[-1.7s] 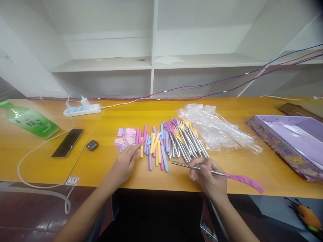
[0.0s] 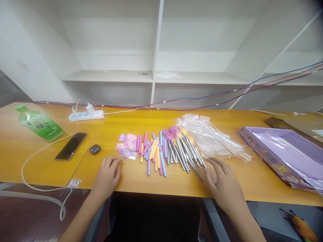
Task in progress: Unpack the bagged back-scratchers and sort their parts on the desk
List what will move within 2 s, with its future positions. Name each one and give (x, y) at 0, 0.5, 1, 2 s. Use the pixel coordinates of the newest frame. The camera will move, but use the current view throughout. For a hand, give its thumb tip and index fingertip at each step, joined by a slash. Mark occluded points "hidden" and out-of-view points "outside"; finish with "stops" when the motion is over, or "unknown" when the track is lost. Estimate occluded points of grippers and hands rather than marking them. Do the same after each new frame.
left hand: (119, 165)/(123, 161) (120, 166)/(123, 168) stops
right hand: (205, 168)/(203, 160) (209, 172)/(205, 168) stops

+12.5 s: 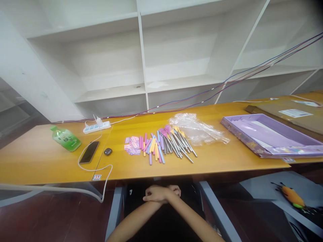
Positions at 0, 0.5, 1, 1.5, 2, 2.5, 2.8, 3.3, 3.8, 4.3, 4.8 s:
metal back-scratcher with pink claw: (173, 139) (173, 139) (173, 139) (173, 139) (173, 135) (166, 113) (164, 122) (162, 124) (161, 125) (160, 125) (159, 127)
pink handle grip: (147, 145) (147, 145) (147, 145) (148, 142) (146, 142) (147, 132) (143, 133) (143, 134) (143, 137) stops
right hand: (142, 203)/(144, 199) (139, 194)/(144, 198) (147, 175)/(147, 178) (173, 139)/(177, 142) (175, 138)/(176, 139) (163, 114)/(163, 119) (163, 120)/(162, 124) (160, 120)/(161, 127) (159, 122)/(161, 129) (157, 123)/(160, 129) (154, 126)/(156, 131)

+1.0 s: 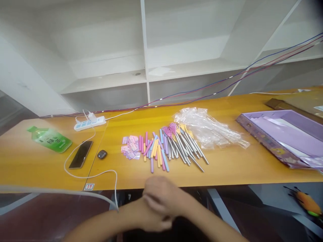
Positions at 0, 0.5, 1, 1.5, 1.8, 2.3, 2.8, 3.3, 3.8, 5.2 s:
metal back-scratcher with pink claw: (179, 139) (179, 139) (178, 136) (172, 111) (169, 122) (166, 124) (166, 125) (164, 126) (162, 128) (159, 132)
pink handle grip: (148, 147) (149, 145) (146, 144) (147, 132) (142, 134) (143, 136) (143, 139) (142, 140) (142, 141) (138, 138)
left hand: (167, 205)/(170, 203) (149, 149)/(148, 147) (144, 148)/(147, 142) (144, 136)/(148, 134) (139, 136)/(143, 136) (140, 137)/(143, 136) (141, 139)/(144, 138) (141, 139)/(142, 138) (141, 140)/(143, 139) (133, 136)/(134, 137)
right hand: (147, 196)/(148, 198) (179, 142)/(183, 144) (181, 140)/(182, 141) (169, 113)/(168, 117) (168, 119)/(166, 124) (165, 120)/(165, 127) (163, 122)/(165, 130) (160, 123)/(163, 130) (157, 127)/(159, 133) (167, 123)/(167, 128)

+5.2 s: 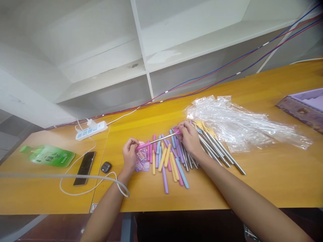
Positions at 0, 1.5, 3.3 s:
metal back-scratcher with pink claw: (168, 136) (161, 141) (206, 172)
pink handle grip: (143, 146) (143, 145) (113, 183)
left hand: (137, 144)/(137, 145) (141, 143)/(141, 142) (113, 179)/(120, 182)
right hand: (178, 125)/(179, 130) (168, 135)/(169, 139) (262, 145)/(263, 153)

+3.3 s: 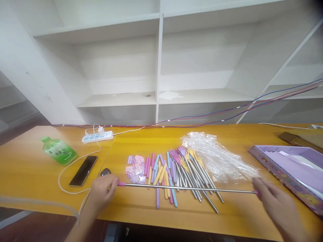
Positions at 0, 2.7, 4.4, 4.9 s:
metal back-scratcher with pink claw: (194, 189) (191, 193) (207, 208) (201, 208)
pink handle grip: (117, 184) (138, 191) (120, 198) (126, 196)
left hand: (119, 179)/(122, 185) (133, 188)/(134, 195) (121, 196)/(119, 201) (126, 193)/(120, 199)
right hand: (236, 177)/(238, 185) (207, 191)/(209, 197) unknown

